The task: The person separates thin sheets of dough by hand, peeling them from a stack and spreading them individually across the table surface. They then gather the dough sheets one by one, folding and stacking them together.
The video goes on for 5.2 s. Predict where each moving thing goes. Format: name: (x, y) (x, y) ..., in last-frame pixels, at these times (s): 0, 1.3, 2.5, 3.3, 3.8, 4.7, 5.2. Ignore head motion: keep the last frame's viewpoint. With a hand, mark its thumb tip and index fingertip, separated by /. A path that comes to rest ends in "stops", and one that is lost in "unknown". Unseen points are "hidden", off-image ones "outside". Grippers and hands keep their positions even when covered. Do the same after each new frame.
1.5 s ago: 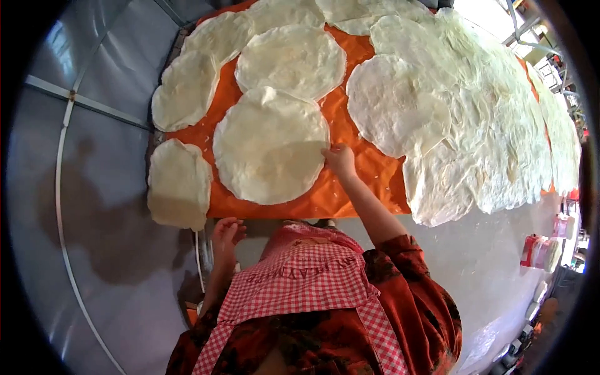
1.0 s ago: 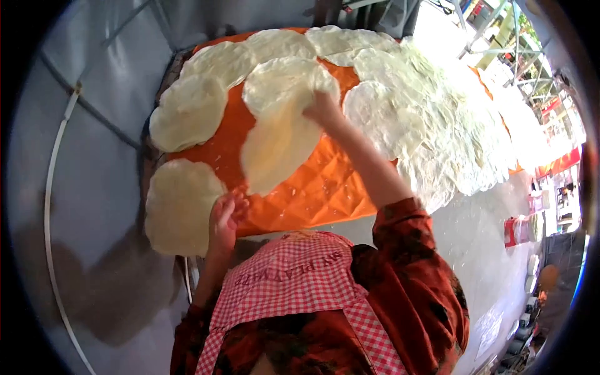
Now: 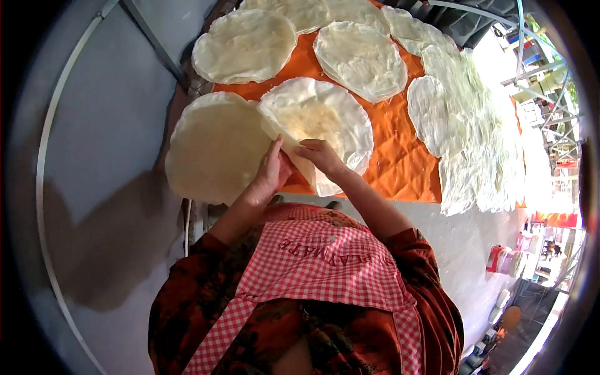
round dough sheet: (317, 134) (285, 141) (428, 100) (428, 100) (428, 100) hidden hidden
round dough sheet: hidden (411, 167) (402, 147) stops
round dough sheet: (360, 61) (360, 61) (360, 61) outside (301, 83) (279, 86) (356, 23)
left hand: (277, 136)/(291, 135) (237, 122)/(240, 120) (326, 127)/(326, 122) (298, 84)/(300, 81) (274, 103)/(272, 93) (248, 96)/(246, 92) (302, 64)/(305, 62)
right hand: (299, 150)/(297, 151) (458, 181)/(455, 182) (444, 119)/(445, 115) (342, 19)/(340, 14) (288, 104)/(286, 98) (404, 90)/(412, 76) (414, 22)/(411, 20)

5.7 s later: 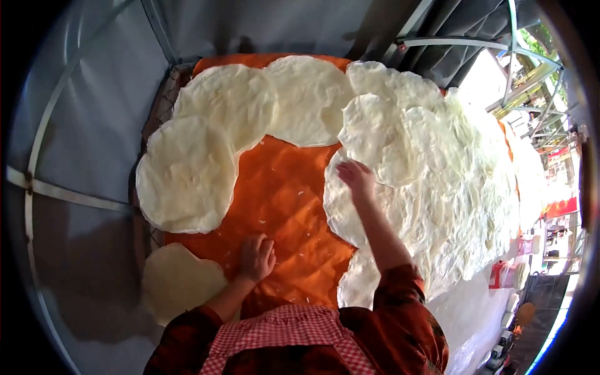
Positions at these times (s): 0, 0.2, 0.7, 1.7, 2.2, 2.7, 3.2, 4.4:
round dough sheet: (307, 100) (307, 100) (336, 35) (244, 220) (222, 217) (219, 209) (313, 135) (284, 151)
round dough sheet: hidden hidden hidden hidden (315, 88) (290, 66) stops
round dough sheet: (227, 101) (227, 101) (227, 101) (227, 101) (227, 101) (227, 101) (227, 101) (171, 190)
left hand: (274, 252)/(272, 242) (272, 251)/(271, 241) (270, 252)/(268, 242) (218, 256)/(225, 242) (187, 265)/(179, 254) (193, 256)/(190, 240) (254, 266)/(251, 257) (141, 255)/(155, 232)
right hand: (355, 161)/(351, 161) (322, 129)/(320, 132) (363, 26)/(364, 18) (238, 253)/(238, 248) (370, 55)/(369, 58) (238, 255)/(226, 225) (389, 131)/(392, 116) (164, 258)/(147, 239)

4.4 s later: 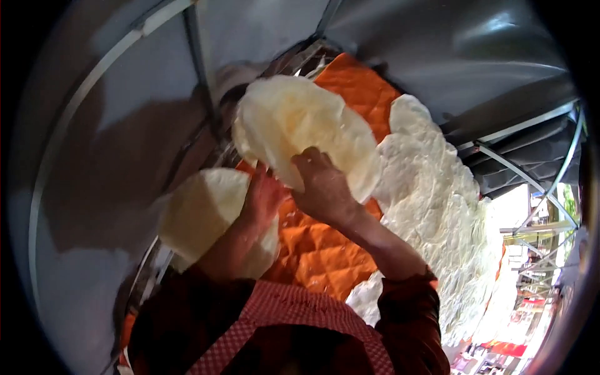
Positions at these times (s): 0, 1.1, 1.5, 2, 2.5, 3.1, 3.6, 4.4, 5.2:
round dough sheet: (307, 134) (292, 164) (289, 165) (276, 166) (282, 156) (332, 55) (318, 76) stops
round dough sheet: hidden hidden hidden (390, 84) (373, 101) stops
round dough sheet: (306, 119) (306, 119) (306, 119) (306, 119) (306, 119) (306, 119) (294, 132) (256, 227) (247, 231)
left hand: (263, 165)/(283, 155) (265, 176)/(271, 168) (264, 189)/(262, 175) (243, 195)/(239, 183) (268, 178)/(268, 167) (262, 212)/(260, 200) (263, 217)/(263, 207) (204, 241)/(218, 232) (218, 245)/(220, 226)
right hand: (302, 183)/(300, 157) (285, 201)/(290, 180) (299, 185)/(294, 169) (425, 95)/(425, 92) (300, 204)/(295, 176) (371, 93)/(370, 95) (339, 136)/(338, 137) (338, 188)/(351, 183) (241, 265)/(247, 249)

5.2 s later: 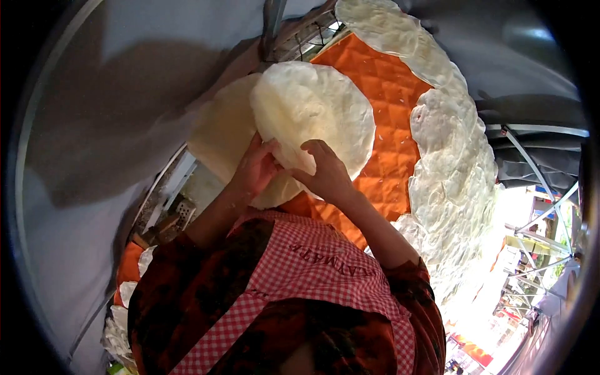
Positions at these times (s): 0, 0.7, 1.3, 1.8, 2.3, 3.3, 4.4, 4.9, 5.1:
round dough sheet: (312, 127) (313, 120) (274, 136) (282, 133) (258, 140) (315, 88) (346, 73) stops
round dough sheet: hidden hidden hidden hidden (295, 89) (393, 182) stops
round dough sheet: (228, 129) (228, 129) (228, 129) (228, 129) (228, 129) (228, 129) (265, 145) (262, 187) (252, 192)
left hand: (273, 141)/(276, 123) (281, 148)/(274, 129) (222, 157)/(221, 138) (244, 148)/(242, 128) (214, 151)/(214, 140) (241, 168)/(245, 149) (188, 233)/(221, 209) (195, 200)/(223, 181) (190, 201)/(219, 186)
right hand: (296, 166)/(306, 150) (292, 152)/(294, 149) (441, 128)/(453, 128) (258, 168)/(261, 144) (332, 137)/(332, 135) (392, 124)/(387, 115) (274, 224)/(271, 196) (249, 244)/(248, 219) (243, 236)/(244, 225)

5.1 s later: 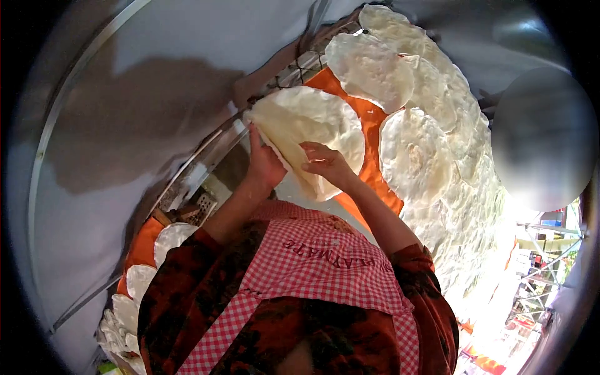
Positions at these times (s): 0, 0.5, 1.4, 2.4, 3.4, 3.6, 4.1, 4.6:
round dough sheet: (307, 139) (305, 140) (308, 139) (271, 128) (281, 118) (280, 122) (246, 130) (264, 133)
round dough sheet: hidden hidden hidden (380, 75) (368, 68) stops
round dough sheet: hidden hidden hidden hidden hidden hidden (349, 134) (378, 179)
left hand: (260, 126)/(286, 121) (279, 153)/(289, 149) (283, 148)/(286, 132) (216, 130)/(225, 122) (260, 129)/(248, 112) (258, 137)/(243, 119) (204, 130)/(210, 128) (237, 133)/(243, 121)
right hand: (304, 167)/(303, 160) (299, 156)/(296, 152) (300, 151)/(301, 151) (418, 34)/(416, 36) (268, 128)/(267, 131) (263, 126)/(263, 126) (396, 154)/(391, 155) (413, 182)/(430, 173)

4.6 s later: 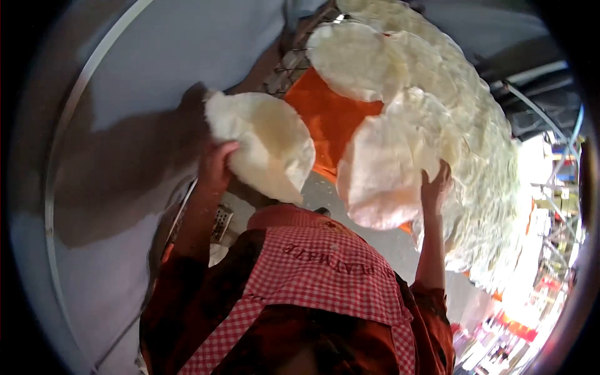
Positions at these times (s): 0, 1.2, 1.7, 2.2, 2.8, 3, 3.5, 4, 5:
round dough sheet: (262, 145) (242, 171) (217, 173) (203, 220) (228, 181) (231, 199) (231, 241) (305, 247) (282, 372)
round dough sheet: hidden (331, 137) (335, 114) (326, 84) (321, 112) (321, 112) (331, 104) (344, 103) hidden
left hand: (234, 156)/(237, 144) (200, 181)/(201, 172) (179, 200)/(182, 197) (189, 208)/(185, 200) (223, 193)/(221, 185) (211, 220)/(203, 206) (210, 248)/(200, 237) (287, 280)/(276, 268) (287, 373)/(281, 363)
right hand: (423, 170)/(438, 158) (370, 97)/(368, 97) (381, 75)/(381, 76) (375, 33)/(379, 38) (262, 187)/(258, 159) (346, 106)/(333, 89) (367, 73)/(365, 77) (336, 102)/(341, 80) (273, 373)/outside

